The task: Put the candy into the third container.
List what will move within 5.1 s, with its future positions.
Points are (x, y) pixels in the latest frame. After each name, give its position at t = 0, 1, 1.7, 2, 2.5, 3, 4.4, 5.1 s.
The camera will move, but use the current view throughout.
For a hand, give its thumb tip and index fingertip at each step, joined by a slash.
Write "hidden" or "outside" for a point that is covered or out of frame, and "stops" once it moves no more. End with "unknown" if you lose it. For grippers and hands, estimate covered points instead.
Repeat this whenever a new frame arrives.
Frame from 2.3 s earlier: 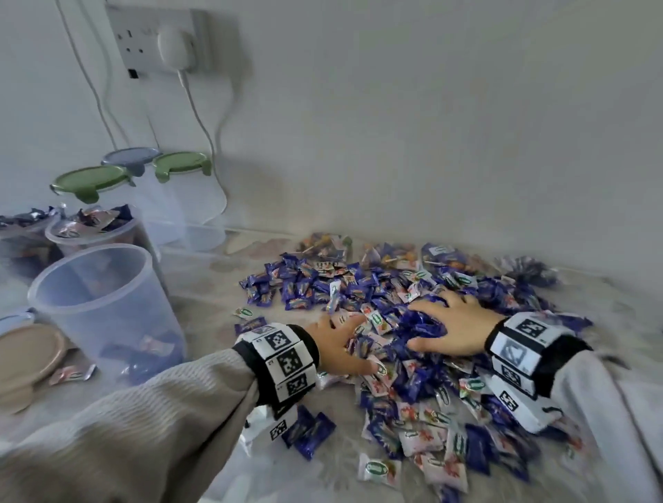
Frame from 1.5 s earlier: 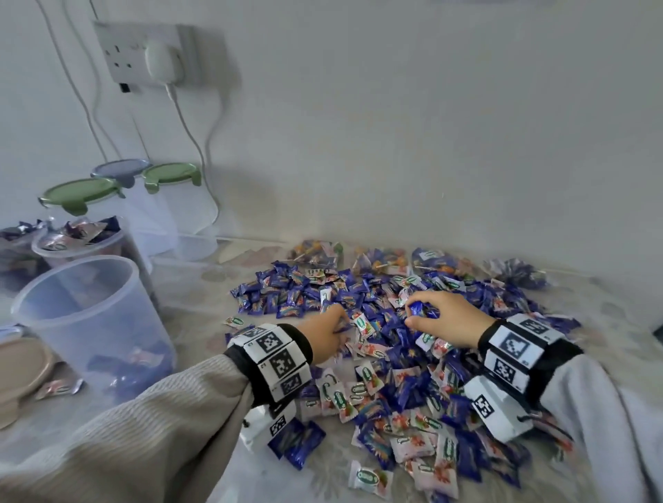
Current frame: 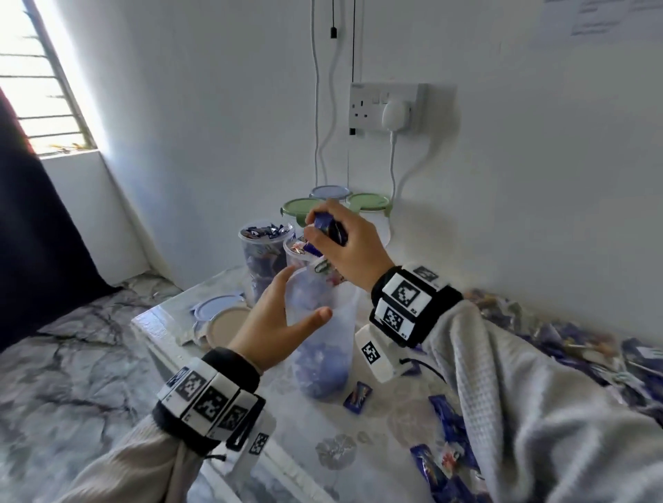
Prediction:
handful of white and blue candies: hidden hidden hidden outside outside (662, 429) (379, 231) (332, 241)
left hand: (330, 308)/(307, 259) (337, 301)/(322, 258) outside/(513, 448) outside/(589, 484) outside/(548, 466) (501, 391)/(492, 388) (316, 278)/(336, 266) (299, 306)/(312, 257)
right hand: (305, 228)/(309, 223) (377, 272)/(367, 283) outside/(652, 493) outside outside/(620, 483) (623, 418)/(638, 427) (365, 218)/(370, 224) (320, 236)/(325, 244)

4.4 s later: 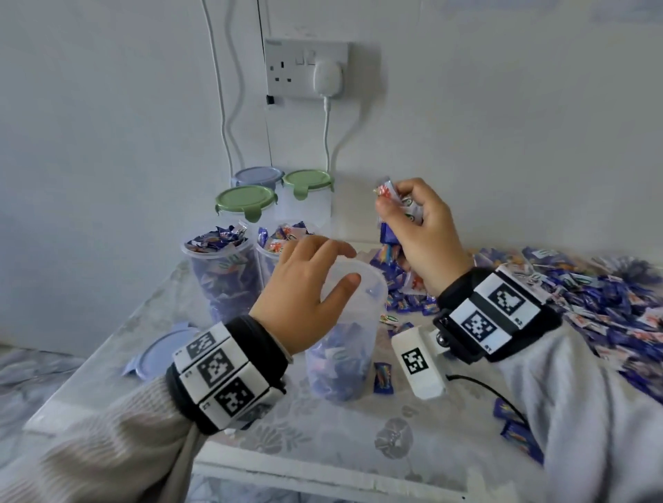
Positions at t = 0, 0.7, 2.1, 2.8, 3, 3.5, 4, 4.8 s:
handful of white and blue candies: (398, 207) (353, 229) hidden hidden hidden hidden hidden hidden
left hand: (359, 276)/(352, 256) (349, 314)/(316, 254) (261, 383)/(269, 371) (354, 298)/(360, 288) (455, 365)/(467, 348) (507, 392)/(455, 338) (620, 426)/(570, 352) (562, 345)/(545, 348)
right hand: (378, 196)/(383, 202) (338, 227)/(341, 235) (387, 303)/(367, 287) (416, 309)/(399, 286) (503, 334)/(482, 310) outside/(662, 351) (643, 433)/(609, 363) (638, 350)/(625, 325)

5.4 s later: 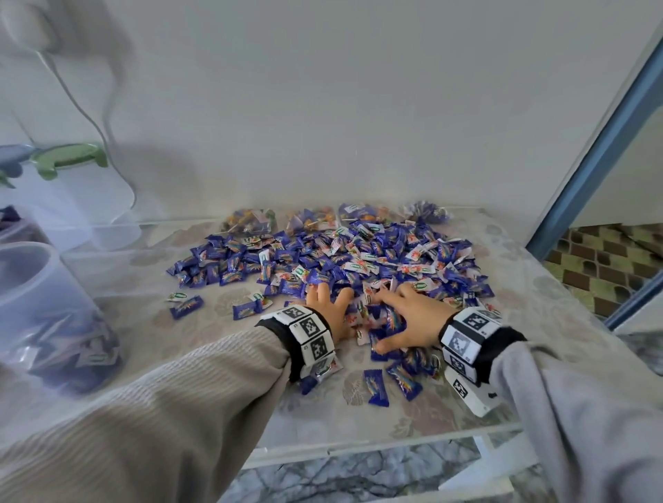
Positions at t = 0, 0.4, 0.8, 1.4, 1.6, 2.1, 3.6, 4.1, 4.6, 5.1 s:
handful of blue candies: (387, 319) (391, 293) (363, 259) (237, 254) (225, 252) (116, 193) hidden hidden hidden hidden
handful of mixed candies: hidden (334, 290) (270, 229) (17, 262) hidden hidden hidden hidden hidden hidden
handful of blue candies: hidden hidden hidden hidden hidden hidden hidden hidden (386, 357) (378, 369)
left hand: (344, 327)/(344, 290) (323, 294)/(329, 283) (261, 232)/(271, 234) outside (8, 247)/outside outside outside (238, 393)/(222, 345) (339, 352)/(305, 315) (351, 366)/(340, 324)
right hand: (372, 351)/(369, 297) (377, 301)/(378, 277) (343, 267)/(351, 240) (210, 264)/(228, 231) (194, 263)/(216, 229) (73, 208)/(103, 190) outside (308, 387)/(317, 351) (388, 348)/(410, 310) (366, 401)/(356, 332)

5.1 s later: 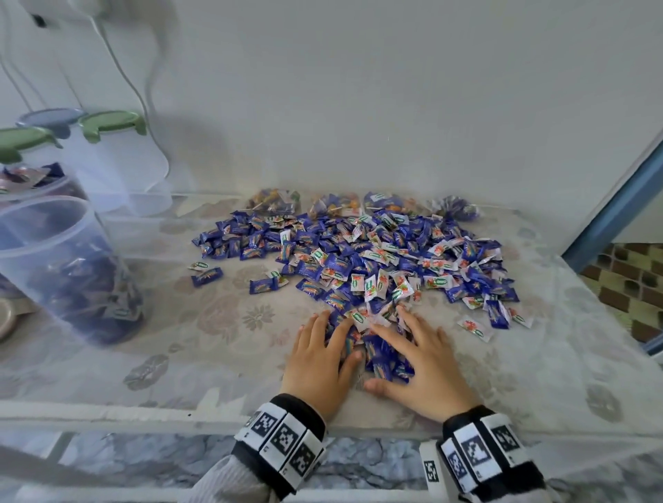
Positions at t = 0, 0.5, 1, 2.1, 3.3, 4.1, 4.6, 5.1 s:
handful of blue candies: (385, 358) (392, 353) (435, 353) (267, 323) (3, 172) hidden hidden hidden
handful of blue candies: (338, 327) (340, 340) (326, 333) (49, 188) hidden hidden hidden hidden
left hand: (359, 351)/(353, 310) (352, 358)/(358, 340) (333, 348)/(330, 327) (50, 186)/(58, 191) outside (5, 244)/outside (302, 259)/(303, 230) (351, 307)/(342, 254)
right hand: (369, 386)/(367, 319) (376, 362)/(380, 339) (412, 338)/(414, 334) (244, 314)/(238, 304) outside (21, 160)/(34, 171) (329, 274)/(339, 243) (368, 325)/(354, 275)

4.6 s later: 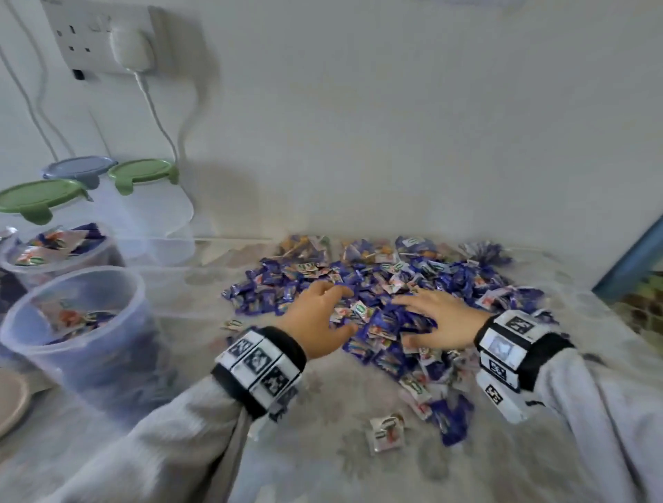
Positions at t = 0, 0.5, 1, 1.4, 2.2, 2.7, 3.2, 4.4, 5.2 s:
handful of mixed candies: hidden (432, 357) (438, 330) (432, 295) (281, 290) (258, 282) (175, 233) (65, 292) hidden
handful of mixed candies: hidden hidden (387, 324) (354, 272) (87, 267) hidden hidden hidden hidden
left hand: (358, 323)/(353, 288) (405, 372)/(385, 308) (385, 328)/(378, 311) (361, 278)/(353, 278) (89, 273)/(69, 264) (91, 275)/(129, 248) (51, 253)/(102, 283) (41, 341)/(9, 268) (32, 352)/(28, 273)
right hand: (393, 342)/(387, 299) (432, 396)/(405, 335) (421, 343)/(418, 332) (404, 300)/(408, 298) (253, 299)/(261, 297) (231, 292)/(240, 290) (133, 240)/(155, 240) (26, 243)/(24, 258) (47, 330)/(18, 323)

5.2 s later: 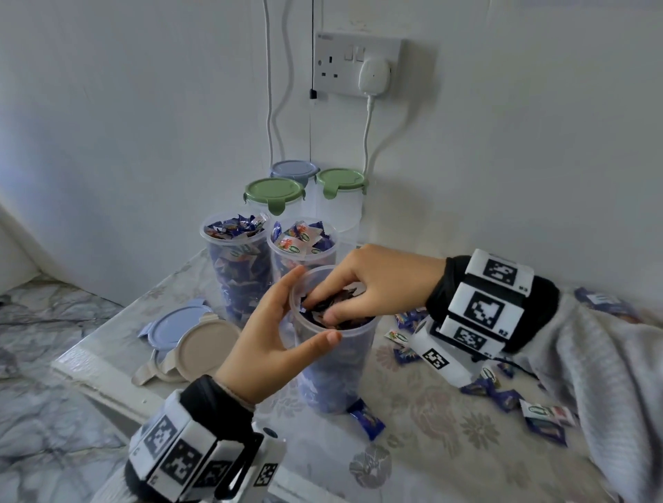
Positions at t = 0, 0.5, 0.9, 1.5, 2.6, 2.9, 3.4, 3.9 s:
handful of blue candies: hidden hidden hidden outside (521, 319) (467, 294) (382, 244) (342, 278)
handful of mixed candies: hidden hidden hidden (615, 429) (410, 206) (364, 260) (335, 294) hidden
left hand: (341, 337)/(307, 262) (515, 337)/(526, 315) (563, 415)/(522, 354) (619, 445)/(598, 401) (411, 223)/(395, 225) (376, 283)/(350, 278) (346, 314)/(335, 257) (327, 327)/(319, 259)
right hand: (322, 315)/(298, 302) (506, 304)/(490, 293) (655, 438)/(610, 377) outside/(643, 433) (499, 332)/(501, 334) (445, 309)/(446, 308) (356, 264)/(354, 257) (353, 276)/(320, 257)

